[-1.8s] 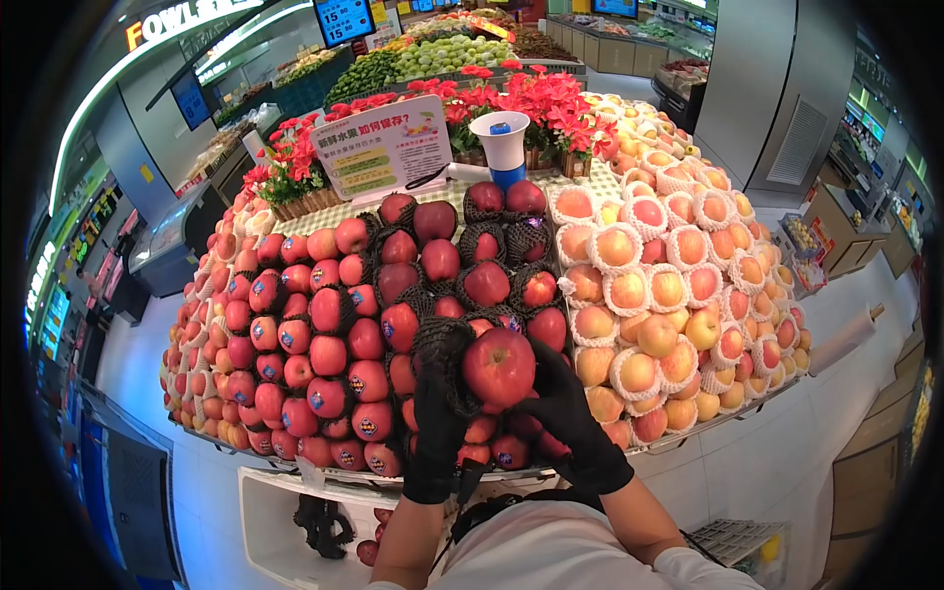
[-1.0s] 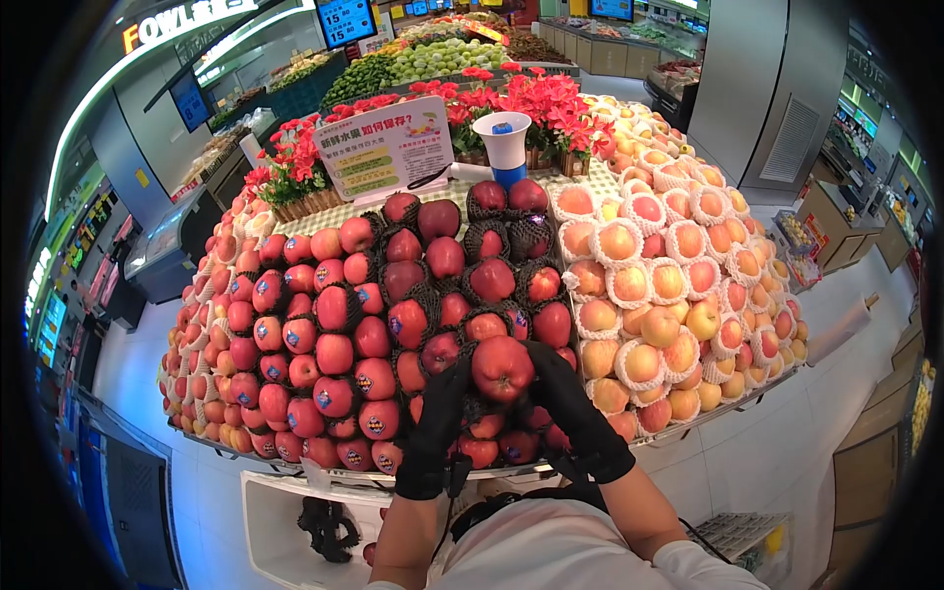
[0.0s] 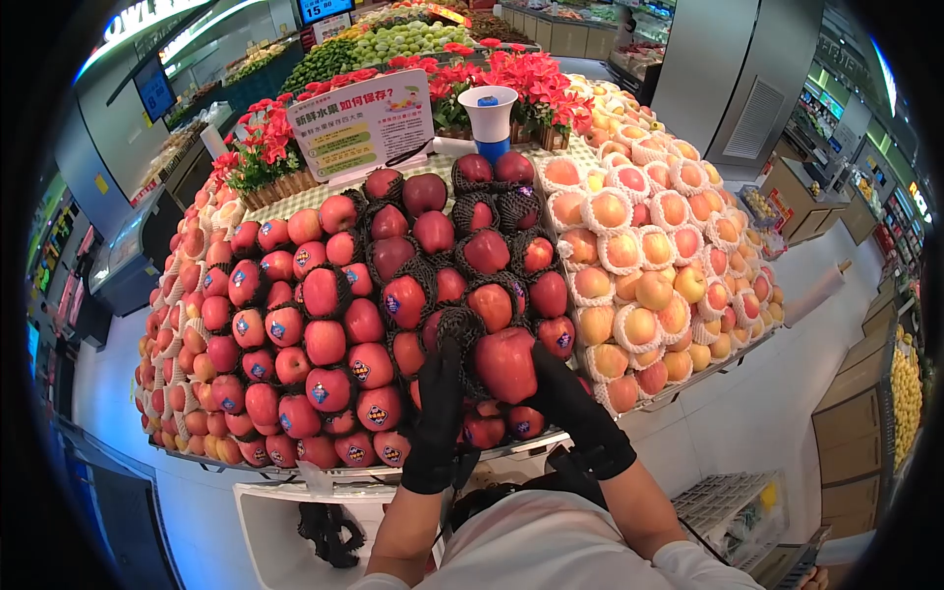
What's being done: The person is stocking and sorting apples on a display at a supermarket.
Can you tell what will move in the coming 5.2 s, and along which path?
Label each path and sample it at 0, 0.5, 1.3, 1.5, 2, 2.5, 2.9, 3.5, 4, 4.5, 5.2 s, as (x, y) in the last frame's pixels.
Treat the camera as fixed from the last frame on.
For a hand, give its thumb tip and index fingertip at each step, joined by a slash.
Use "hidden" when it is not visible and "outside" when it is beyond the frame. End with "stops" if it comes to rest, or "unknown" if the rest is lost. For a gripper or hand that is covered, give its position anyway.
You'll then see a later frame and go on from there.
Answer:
large red apple: (506, 364) (568, 368) (618, 403) (603, 418) (581, 446) (518, 502) (450, 534) (381, 563) (354, 548) (348, 533) (329, 565)
black foam net sleeve: (454, 333) (462, 362) (475, 412) (469, 430) (454, 474) (446, 507) (412, 519) (384, 537) (354, 547) (307, 549) (307, 549)
left hand: (449, 347)/(460, 337) (489, 378)/(490, 354) (527, 440)/(518, 416) (523, 453)/(516, 430) (492, 506)/(492, 481) (461, 545)/(457, 522) (401, 565)/(402, 544) (365, 589)/(370, 577) (333, 588)/(336, 577) outside (334, 580)/(317, 567)
right hand: (533, 346)/(502, 347) (591, 382)/(560, 346) (621, 441)/(605, 373) (609, 458)/(591, 390) (591, 485)/(562, 423) (540, 527)/(489, 482) (464, 563)/(426, 512) (396, 589)/(366, 542) (372, 572)/(341, 533) (364, 556)/(336, 518) (344, 587)/(315, 555)

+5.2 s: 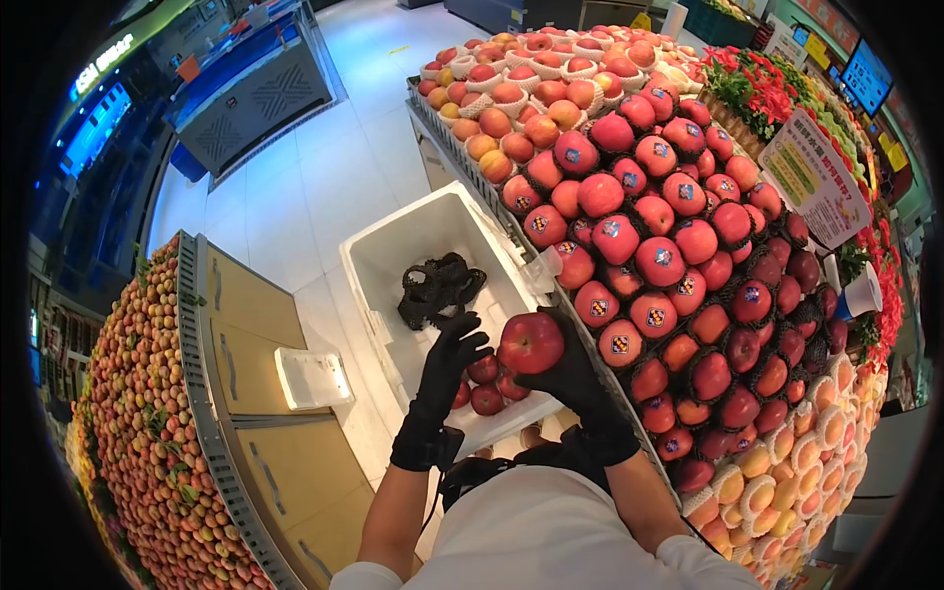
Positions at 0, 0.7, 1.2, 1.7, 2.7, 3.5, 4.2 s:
large red apple: (531, 344) (499, 353) (477, 333) (476, 330) (486, 334) stops
left hand: (475, 345)/(471, 317) (519, 378)/(491, 327) (499, 353)/(468, 313) (493, 345)/(469, 313) (494, 347)/(482, 318) (493, 340)/(490, 313) (492, 334)/(503, 319)
right hand: (514, 372)/(526, 322) (522, 368)/(525, 331) (526, 369)/(519, 350) (539, 366)/(533, 349) (554, 360)/(547, 349) stops

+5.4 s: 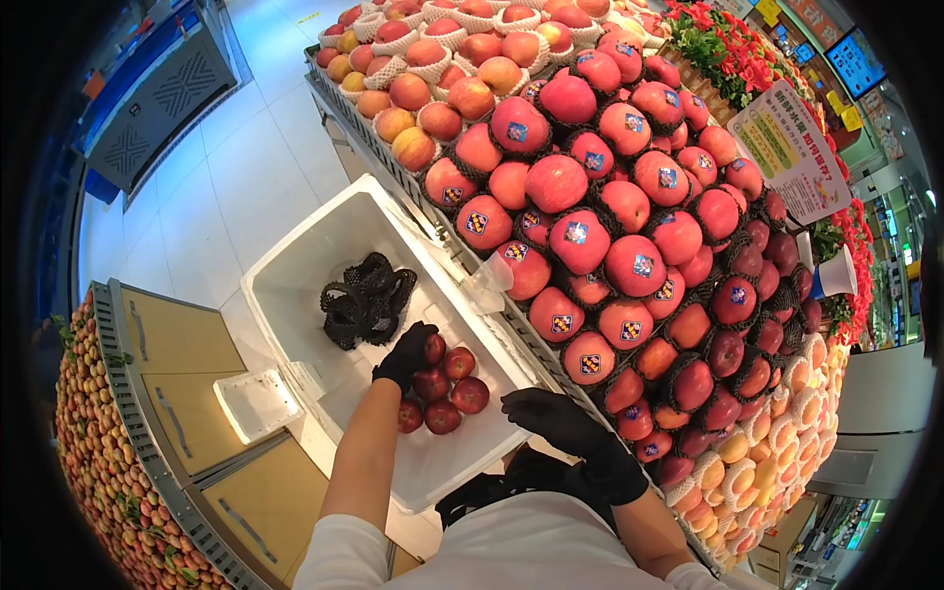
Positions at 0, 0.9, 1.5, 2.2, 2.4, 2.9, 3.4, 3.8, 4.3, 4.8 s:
left hand: (433, 362)/(437, 330) (405, 331)/(408, 294) (384, 384)/(359, 352) (352, 439)/(348, 426) (377, 433)/(374, 419) (479, 443)/(479, 437) (614, 463)/(616, 451) (660, 462)/(662, 451) (679, 451)/(680, 444) (708, 415)/(713, 400)
right hand: (514, 418)/(504, 401) (510, 427)/(499, 413) (511, 448)/(513, 414) (527, 456)/(533, 458) (553, 472)/(552, 468) (621, 481)/(627, 481) (702, 498)/(691, 499) (719, 501)/(717, 508) (716, 498)/(711, 505) (725, 458)/(717, 467)

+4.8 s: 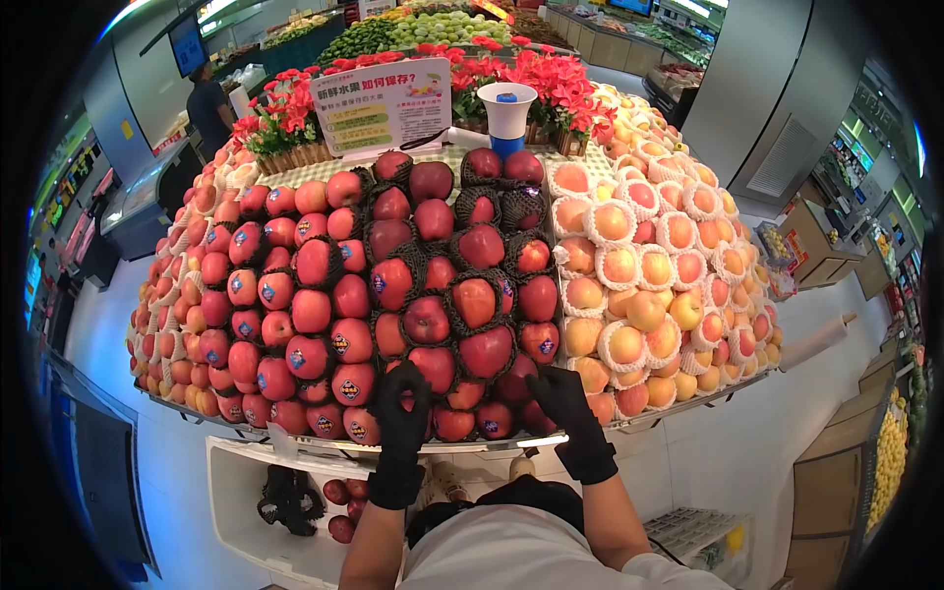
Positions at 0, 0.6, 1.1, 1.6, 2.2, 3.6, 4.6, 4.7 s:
elongated red apple: (474, 301) (473, 300) (469, 298) (504, 276) (492, 305) (481, 318) (483, 333) (485, 332)
black foam net sleeve: (481, 277) (473, 281) (465, 282) (481, 284) (485, 281) (474, 286) (464, 304) (461, 305)
left hand: (429, 389)/(419, 376) (473, 364)/(449, 328) (474, 367)/(451, 335) (477, 364)/(455, 335) (486, 314)/(474, 283) (453, 320)/(458, 298) (443, 330)/(448, 314) (458, 341)/(454, 311)
right hand: (529, 379)/(540, 388) (459, 329)/(489, 263) (456, 322)/(466, 269) (487, 297)/(521, 243) (482, 334)/(518, 264) (506, 333)/(519, 293) (477, 364)/(506, 299) (480, 364)/(506, 298)

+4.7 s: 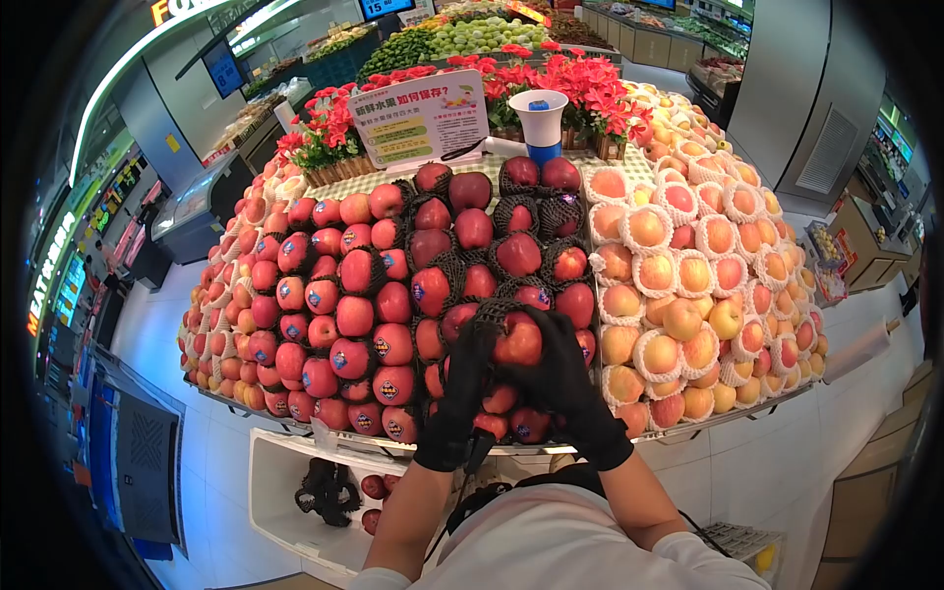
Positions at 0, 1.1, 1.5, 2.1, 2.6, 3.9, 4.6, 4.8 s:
elongated red apple: (515, 339) (541, 321) (525, 327) (524, 322) (576, 336) (515, 330) (574, 342) (575, 342)
black foam net sleeve: (494, 313) (488, 344) (493, 358) (468, 330) (475, 357) (519, 368) (520, 324) (518, 324)
left hand: (489, 348)/(486, 318) (462, 335)/(482, 325) (483, 340)/(497, 328) (484, 355)/(484, 331) (456, 356)/(471, 339) (539, 368)/(520, 338) (538, 357)/(535, 336) (526, 352)/(523, 336)
right hand: (503, 370)/(530, 307) (565, 317)/(542, 307) (528, 348)/(542, 303) (533, 338)/(547, 297) (545, 360)/(571, 313) (569, 354)/(564, 330) (597, 378)/(603, 313) (602, 376)/(609, 308)

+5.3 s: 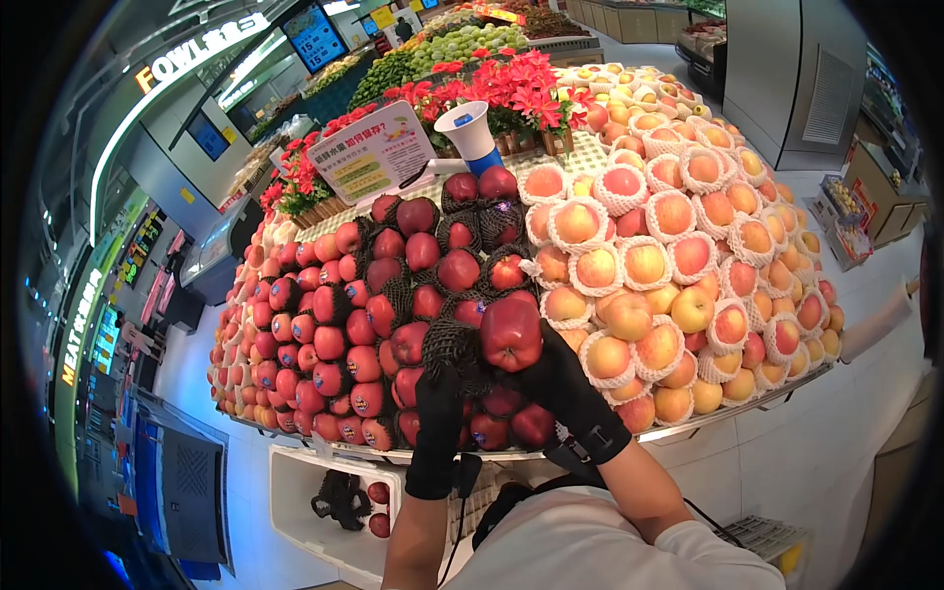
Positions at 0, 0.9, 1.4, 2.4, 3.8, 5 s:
elongated red apple: (510, 333) (492, 350) (402, 423) (320, 510) (304, 475) (325, 516)
black foam net sleeve: (451, 348) (424, 410) (400, 476) (357, 531) (305, 485) (305, 485)
left hand: (454, 389)/(454, 359) (410, 410)/(413, 397) (364, 479)/(375, 464) (320, 546)/(322, 534) (246, 491)/(273, 488) (323, 529)/(320, 520)
right hand: (509, 357)/(509, 322) (506, 351)/(486, 343) (411, 426)/(402, 403) (317, 515)/(319, 496) (301, 476)/(306, 467) (330, 529)/(319, 509)

